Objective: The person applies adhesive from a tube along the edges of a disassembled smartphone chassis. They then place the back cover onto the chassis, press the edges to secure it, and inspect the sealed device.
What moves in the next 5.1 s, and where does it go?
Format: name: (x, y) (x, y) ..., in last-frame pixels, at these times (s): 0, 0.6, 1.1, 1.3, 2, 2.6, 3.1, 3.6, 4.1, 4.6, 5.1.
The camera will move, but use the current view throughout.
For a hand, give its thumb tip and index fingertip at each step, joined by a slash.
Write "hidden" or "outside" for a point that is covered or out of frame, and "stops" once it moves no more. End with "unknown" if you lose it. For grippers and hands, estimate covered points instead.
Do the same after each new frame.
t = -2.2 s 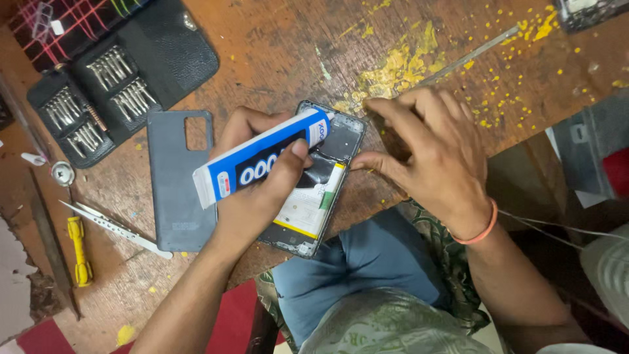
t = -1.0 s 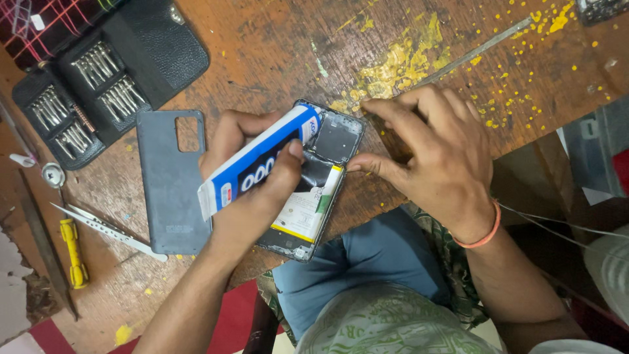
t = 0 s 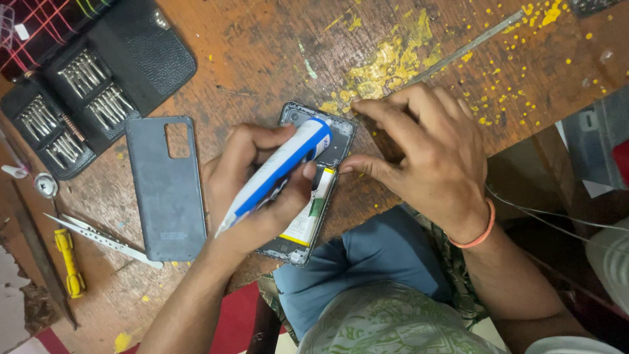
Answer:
blue and white adhesive tube: (277, 169) (283, 170) (281, 170) (274, 170) (288, 189) (274, 184) (275, 182) (285, 187) (292, 185) (247, 199) outside
left hand: (305, 163)/(283, 135) (312, 166)/(290, 135) (309, 165)/(286, 135) (304, 160)/(279, 134) (318, 178)/(288, 157) (308, 166)/(282, 158) (315, 169)/(284, 158) (317, 171)/(289, 158) (327, 175)/(299, 159) (286, 189)/(262, 174) outside
right hand: (344, 173)/(360, 107) (343, 172)/(362, 109) (344, 173)/(362, 110) (344, 173)/(362, 109) (343, 185)/(360, 123) (341, 185)/(360, 122) (339, 183)/(357, 120) (339, 181)/(355, 120) (337, 179)/(355, 120) (335, 180)/(351, 122) (371, 189)/(369, 107)

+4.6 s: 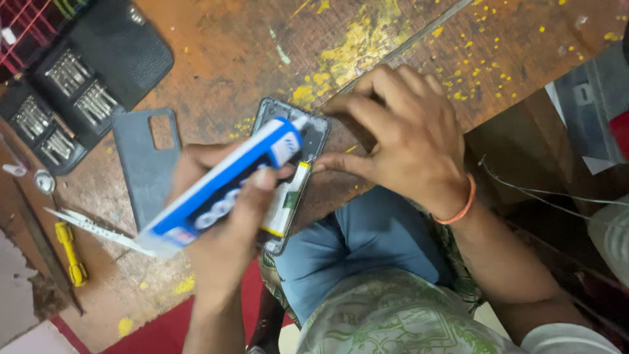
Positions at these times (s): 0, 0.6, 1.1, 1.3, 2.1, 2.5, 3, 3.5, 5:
blue and white adhesive tube: (224, 187) outside outside outside (112, 342) (109, 300) (179, 233) (185, 140) (186, 117)
smartphone chassis: (278, 177) (278, 177) (291, 177) (300, 173) (318, 124) (319, 111) (324, 138) (314, 143) (314, 143)
left hand: (261, 177)/(242, 163) outside outside outside outside/(125, 304) (115, 310)/(149, 259) (207, 212)/(196, 207) (221, 117)/(203, 127) (222, 97)/(204, 99)
right hand: (318, 169)/(332, 110) (358, 179)/(349, 95) (340, 173)/(275, 113) (363, 174)/(304, 97) (363, 141)/(318, 74) (357, 148)/(339, 52) (329, 207)/(412, 113) (358, 223)/(407, 127) (351, 219)/(393, 120)

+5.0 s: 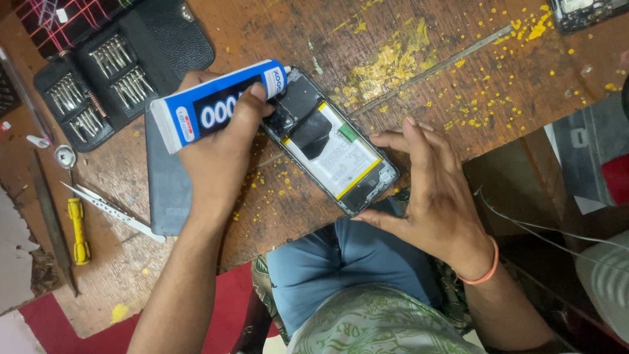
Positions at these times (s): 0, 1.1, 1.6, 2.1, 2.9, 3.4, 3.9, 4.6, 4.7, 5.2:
blue and white adhesive tube: (221, 103) (233, 100) (242, 106) (250, 113) (242, 107) (233, 105) (242, 113) (256, 121) (258, 121) (275, 136)
left hand: (257, 89)/(240, 90) (270, 86)/(253, 86) (277, 98)/(258, 94) (286, 106)/(270, 102) (278, 96)/(257, 97) (272, 97)/(254, 95) (279, 103)/(258, 102) (292, 115)/(274, 112) (293, 117)/(277, 113) (307, 132)/(292, 123)

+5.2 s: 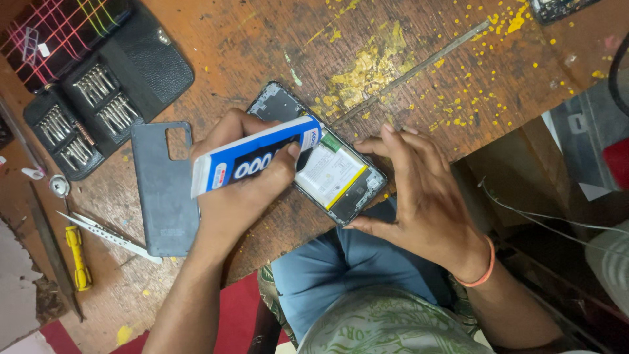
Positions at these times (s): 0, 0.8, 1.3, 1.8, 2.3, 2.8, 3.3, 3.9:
blue and white adhesive tube: (258, 155) (272, 164) (287, 167) (285, 165) (298, 177) (293, 177) (300, 186) (165, 306)
left hand: (290, 148)/(274, 140) (304, 164)/(290, 147) (318, 170)/(309, 146) (317, 167)/(305, 144) (327, 182)/(318, 155) (327, 184)/(316, 157) (331, 187)/(322, 160) (201, 282)/(167, 295)
right hand: (350, 229)/(388, 127) (348, 222)/(393, 120) (348, 218)/(399, 115) (349, 218)/(396, 114) (347, 216)/(395, 112) (345, 217)/(395, 113) (344, 219)/(393, 114) (362, 221)/(418, 128)

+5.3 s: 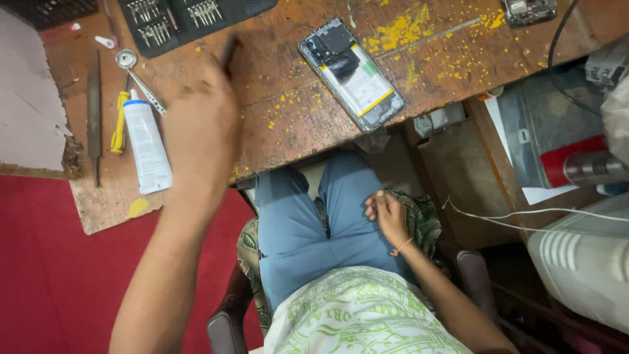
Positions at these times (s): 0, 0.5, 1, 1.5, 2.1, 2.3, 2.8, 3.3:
smartphone chassis: (351, 76) (351, 76) (351, 76) (353, 78) (320, 65) stops
blue phone back cover: (226, 61) (332, 125) (293, 178) (249, 114) (303, 66) (316, 70) (318, 70) (310, 72)
left hand: (223, 105)/(200, 57) (345, 172)/(274, 114) (330, 203)/(258, 161) (289, 157)/(195, 113) (321, 115)/(241, 40) (332, 120)/(260, 38) (331, 119)/(271, 41) (326, 115)/(270, 49)
right hand: (381, 192)/(368, 202) (376, 188)/(367, 168) (329, 228)/(333, 198) (364, 142)/(438, 89) (381, 95)/(415, 44) (384, 32)/outside (358, 19)/(360, 8) (335, 36)/(347, 6)

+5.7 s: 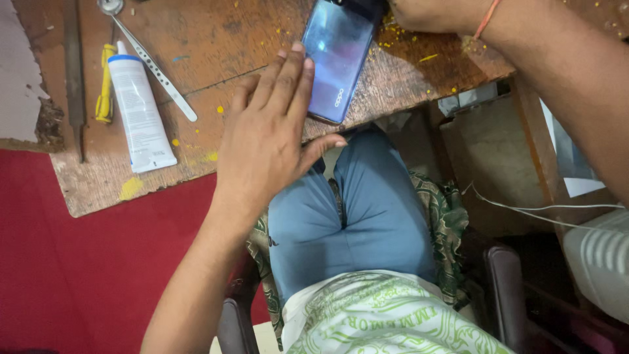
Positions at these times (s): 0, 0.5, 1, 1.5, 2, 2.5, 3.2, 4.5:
smartphone chassis: (339, 54) (330, 58) (330, 65) (377, 160) (383, 245) (378, 248) (348, 249) (378, 228)
blue phone back cover: (339, 54) (331, 57) (331, 64) (376, 155) (385, 240) (380, 245) (353, 246) (384, 225)
left hand: (345, 143)/(313, 65) (341, 137)/(333, 75) (329, 131)/(329, 98) (359, 248)/(364, 213) (350, 231)/(357, 198) (350, 235)/(358, 199) (340, 237)/(341, 202) (311, 240)/(297, 223)

